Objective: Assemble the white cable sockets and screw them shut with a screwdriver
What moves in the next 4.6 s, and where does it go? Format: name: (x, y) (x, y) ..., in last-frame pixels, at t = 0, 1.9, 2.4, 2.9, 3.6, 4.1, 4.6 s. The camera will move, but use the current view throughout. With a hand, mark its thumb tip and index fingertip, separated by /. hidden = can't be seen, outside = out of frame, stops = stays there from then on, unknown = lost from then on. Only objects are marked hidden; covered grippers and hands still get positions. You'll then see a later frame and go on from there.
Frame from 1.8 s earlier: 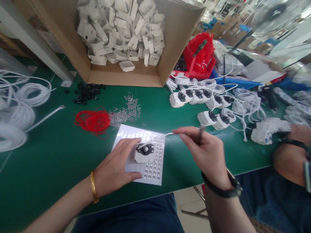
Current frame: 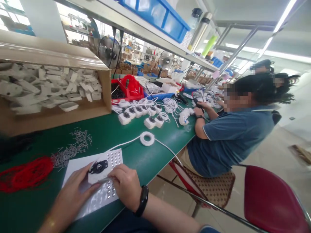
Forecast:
white socket with coiled cable: (99, 171) hidden hidden hidden (101, 171) (99, 171) (124, 140)
thin black hand tool: hidden hidden hidden (174, 106) (97, 131) (143, 118) (180, 108)
right hand: (114, 177)/(108, 179) (176, 115)/(176, 116) unknown

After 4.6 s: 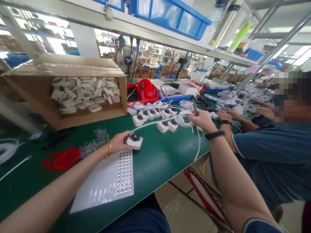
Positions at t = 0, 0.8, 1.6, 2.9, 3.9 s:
white socket with coiled cable: (135, 141) (152, 126) (150, 126) (164, 124) (162, 123)
thin black hand tool: (196, 111) (182, 109) (150, 125) (177, 123) (170, 138)
left hand: (133, 150)/(135, 138) (132, 129)/(130, 125) (126, 127)/(126, 128) (165, 131)/(162, 118) (109, 194)/(112, 166)
right hand: (186, 116)/(188, 116) (175, 111)/(177, 107) (151, 129)/(151, 121) (175, 124)/(177, 119) (166, 141)/(168, 141)

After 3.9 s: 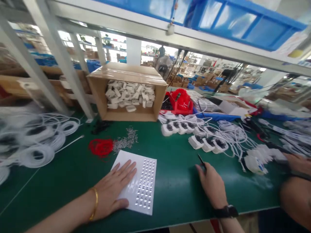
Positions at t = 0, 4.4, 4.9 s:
white socket with coiled cable: hidden (9, 183) (21, 177)
thin black hand tool: (202, 163) (137, 157) (137, 158)
right hand: (196, 165)/(199, 165) (137, 159)/(140, 162) (137, 159)/(140, 161)

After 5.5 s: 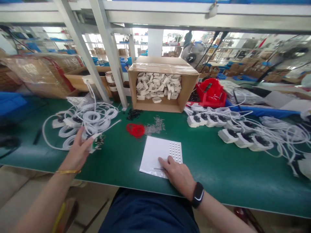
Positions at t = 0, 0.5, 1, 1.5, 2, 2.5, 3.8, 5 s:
white socket with coiled cable: (96, 142) (125, 162) (131, 165) (136, 167) (138, 166) (135, 161) (136, 162) (141, 158)
thin black hand tool: (161, 169) (140, 159) (144, 162) (145, 156) (152, 162) (171, 191) (135, 151) (118, 111)
white sheet of silver stickers: (161, 157) (167, 157) (167, 157) (167, 157) (166, 155) (166, 168) (158, 159) (158, 159)
left hand: (93, 137)/(85, 127) (124, 171)/(117, 150) (135, 176)/(126, 155) (138, 172)/(135, 156) (140, 173)/(138, 156) (138, 169)/(128, 150) unknown
right hand: (166, 168)/(161, 160) (133, 162)/(131, 156) (132, 171)/(134, 166) (135, 164)/(138, 156) (154, 159)/(148, 152) (178, 179)/(165, 168) (133, 154)/(141, 151) (123, 109)/(121, 111)

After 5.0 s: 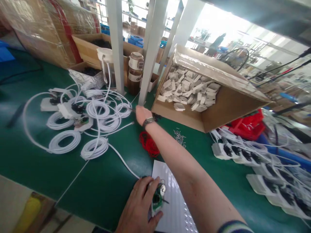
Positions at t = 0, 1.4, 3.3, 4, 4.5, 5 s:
white socket with coiled cable: (157, 196) (156, 204) (155, 206) (158, 205) (160, 207) (160, 184)
thin black hand tool: (134, 111) (165, 212) (160, 186) (168, 133) (155, 129) (174, 119)
left hand: (151, 211)/(158, 181) (161, 211)/(153, 180) (160, 209)/(153, 181) (155, 213)/(159, 184) (165, 224)/(162, 186) (158, 191)/(157, 176)
right hand: (141, 111)/(137, 111) (163, 212)/(160, 207) (161, 193)/(162, 192) (167, 140)/(166, 141) (157, 134)/(158, 134) (166, 120)/(168, 122)

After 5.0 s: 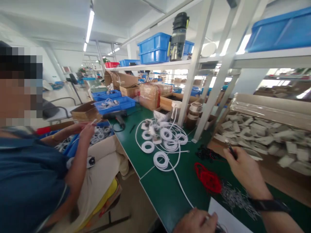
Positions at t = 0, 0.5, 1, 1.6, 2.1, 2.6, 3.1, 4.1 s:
white socket with coiled cable: (217, 228) outside outside outside outside outside outside outside
thin black hand tool: (231, 151) outside outside outside outside outside outside outside
left hand: outside/(213, 216) outside/(217, 215) outside/(218, 217) outside outside outside outside outside/(222, 220)
right hand: (222, 149)/(225, 153) outside outside outside outside outside outside outside

